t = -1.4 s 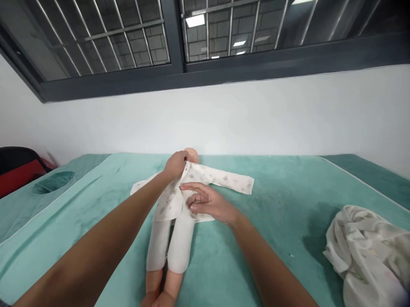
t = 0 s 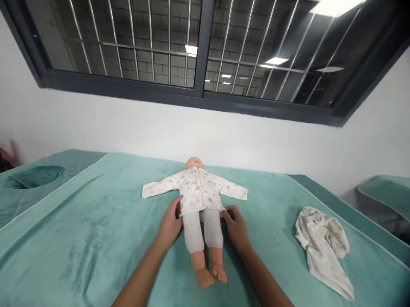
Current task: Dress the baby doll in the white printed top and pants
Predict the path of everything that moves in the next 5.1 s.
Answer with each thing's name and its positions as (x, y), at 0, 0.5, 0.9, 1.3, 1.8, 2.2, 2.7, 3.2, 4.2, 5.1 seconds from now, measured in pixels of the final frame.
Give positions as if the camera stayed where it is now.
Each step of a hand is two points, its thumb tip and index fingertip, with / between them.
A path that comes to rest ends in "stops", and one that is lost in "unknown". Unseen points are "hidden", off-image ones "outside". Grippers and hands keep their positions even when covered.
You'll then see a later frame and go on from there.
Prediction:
white printed baby pants: (322, 245) (322, 245) (325, 237) (286, 221) (202, 234) (195, 245) (181, 238) (176, 236) (186, 250) (186, 243)
left hand: (184, 215)/(183, 197) (166, 217)/(169, 209) (181, 215)/(182, 214) (183, 217)/(182, 217) (188, 221)/(191, 213) (173, 216)/(172, 205) (163, 215)/(160, 214) (152, 210)/(144, 222) (200, 213)/(197, 205) (187, 206)/(187, 193)
right hand: (223, 209)/(223, 213) (230, 235)/(228, 240) (286, 241)/(290, 230) (281, 219)/(281, 217) (195, 279)/(184, 277) (215, 245)/(210, 237) (212, 203)/(205, 191) (194, 208)/(194, 206) (199, 199)/(189, 206) (204, 232)/(187, 228)

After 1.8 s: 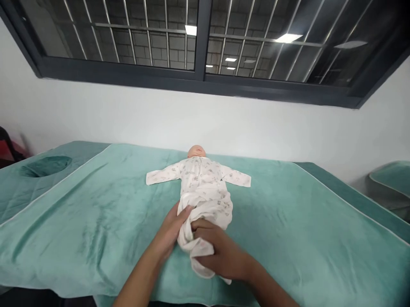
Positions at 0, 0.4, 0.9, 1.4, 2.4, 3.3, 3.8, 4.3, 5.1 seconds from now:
white printed baby pants: (205, 217) (199, 227) (184, 220) (180, 218) (189, 230) (189, 224) (193, 242) (184, 242) (192, 245)
left hand: (191, 204)/(194, 198) (176, 199)/(175, 189) (164, 196)/(163, 196) (154, 192)/(147, 204) (201, 193)/(199, 186) (188, 188)/(189, 177) (198, 209)/(203, 206) (198, 200)/(196, 188) (201, 226)/(205, 221)
right hand: (198, 255)/(188, 253) (217, 225)/(212, 218) (214, 185)/(207, 174) (196, 192)/(197, 190) (200, 179)/(191, 188) (205, 212)/(189, 209) (213, 195)/(200, 190) unknown

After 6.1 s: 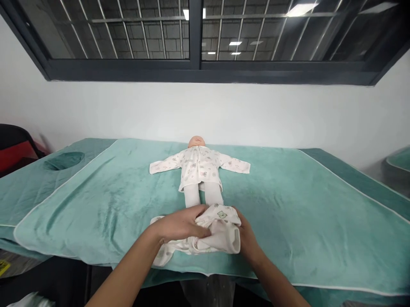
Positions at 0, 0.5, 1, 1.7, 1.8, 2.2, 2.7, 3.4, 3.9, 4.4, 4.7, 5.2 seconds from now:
white printed baby pants: (208, 235) (206, 216) (201, 203) (197, 200) (196, 199) (197, 205) (193, 208) (196, 208) (195, 209) (190, 224) (188, 238) (188, 237)
left hand: (212, 232)/(218, 217) (204, 194)/(209, 191) (206, 179)/(203, 178) (210, 173)/(210, 174) (211, 169)/(210, 170) (198, 184)/(197, 183) (200, 175)/(199, 177) (194, 189)/(197, 187) (194, 192)/(198, 188) (185, 221)/(180, 210) (180, 239)/(175, 227) (182, 234)/(180, 219)
right hand: (221, 221)/(220, 218) (224, 205)/(221, 194) (225, 186)/(222, 183) (217, 187)/(211, 183) (209, 189)/(206, 187) (217, 173)/(211, 174) (198, 188)/(197, 188) (197, 184)/(191, 179) (198, 185)/(191, 182) (192, 210)/(191, 211) (189, 220)/(187, 213) (188, 217)/(189, 213)

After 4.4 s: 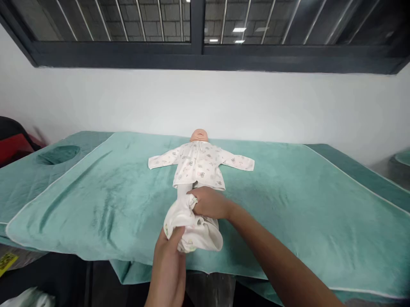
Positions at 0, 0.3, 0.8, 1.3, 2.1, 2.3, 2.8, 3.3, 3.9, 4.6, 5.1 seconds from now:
white printed baby pants: (191, 224) (188, 238) (189, 238) (190, 243) (188, 241) (186, 241) (184, 222) (187, 208) (187, 209) (192, 213) (192, 213)
left hand: (186, 222)/(180, 209) (179, 241)/(175, 227) (182, 236)/(180, 219) (185, 244)/(186, 228) (175, 238)/(174, 233) (171, 230)/(174, 228) (171, 199)/(174, 195) (174, 185)/(178, 182) (172, 193)/(174, 193) (192, 176)/(192, 173) (159, 176)/(159, 174)
right hand: (193, 209)/(192, 210) (190, 219)/(188, 212) (189, 216)/(189, 212) (188, 223)/(191, 218) unknown

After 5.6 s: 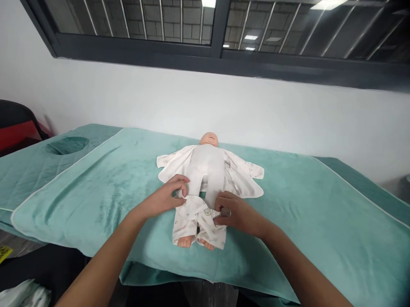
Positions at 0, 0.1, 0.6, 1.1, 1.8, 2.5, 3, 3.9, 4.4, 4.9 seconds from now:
baby doll: (206, 181) (206, 181) (206, 181) (206, 181) (206, 181) (206, 181) (206, 181) (206, 181) (205, 171) (208, 168)
white printed baby pants: (199, 221) (201, 219) (203, 215) (201, 203) (204, 197) stops
left hand: (188, 200)/(186, 200) (192, 196)/(186, 201) (199, 195)/(195, 195) (196, 158)/(193, 160) (200, 150)/(195, 155) (197, 152)/(196, 156) (191, 166)/(192, 166) (194, 166)/(189, 162) (196, 159)/(192, 158) (196, 160)/(196, 160)
right hand: (216, 218)/(221, 216) (218, 207)/(224, 211) (215, 186)/(213, 173) (222, 165)/(217, 163) (218, 156)/(217, 153) (220, 154)/(221, 156) (227, 158)/(229, 165) (225, 169)/(230, 172) (226, 164)/(227, 162) (221, 167)/(222, 164)

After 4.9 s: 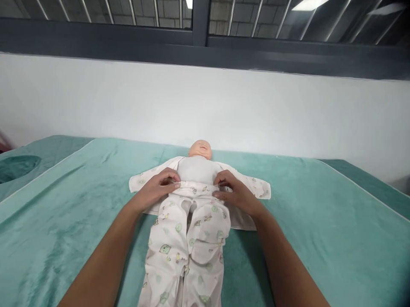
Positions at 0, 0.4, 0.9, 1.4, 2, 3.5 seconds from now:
white printed baby pants: (189, 239) (188, 241) (192, 229) (191, 224) (195, 227) (196, 227)
left hand: (179, 185)/(179, 184) (183, 181)/(176, 185) (182, 165)/(179, 168) (174, 190)/(177, 190) (177, 195)/(188, 186) (185, 180)/(187, 177)
right hand: (214, 194)/(216, 187) (210, 190)/(215, 193) (209, 164)/(214, 167) (220, 180)/(222, 187) (218, 189)/(216, 188) (222, 185)/(217, 185)

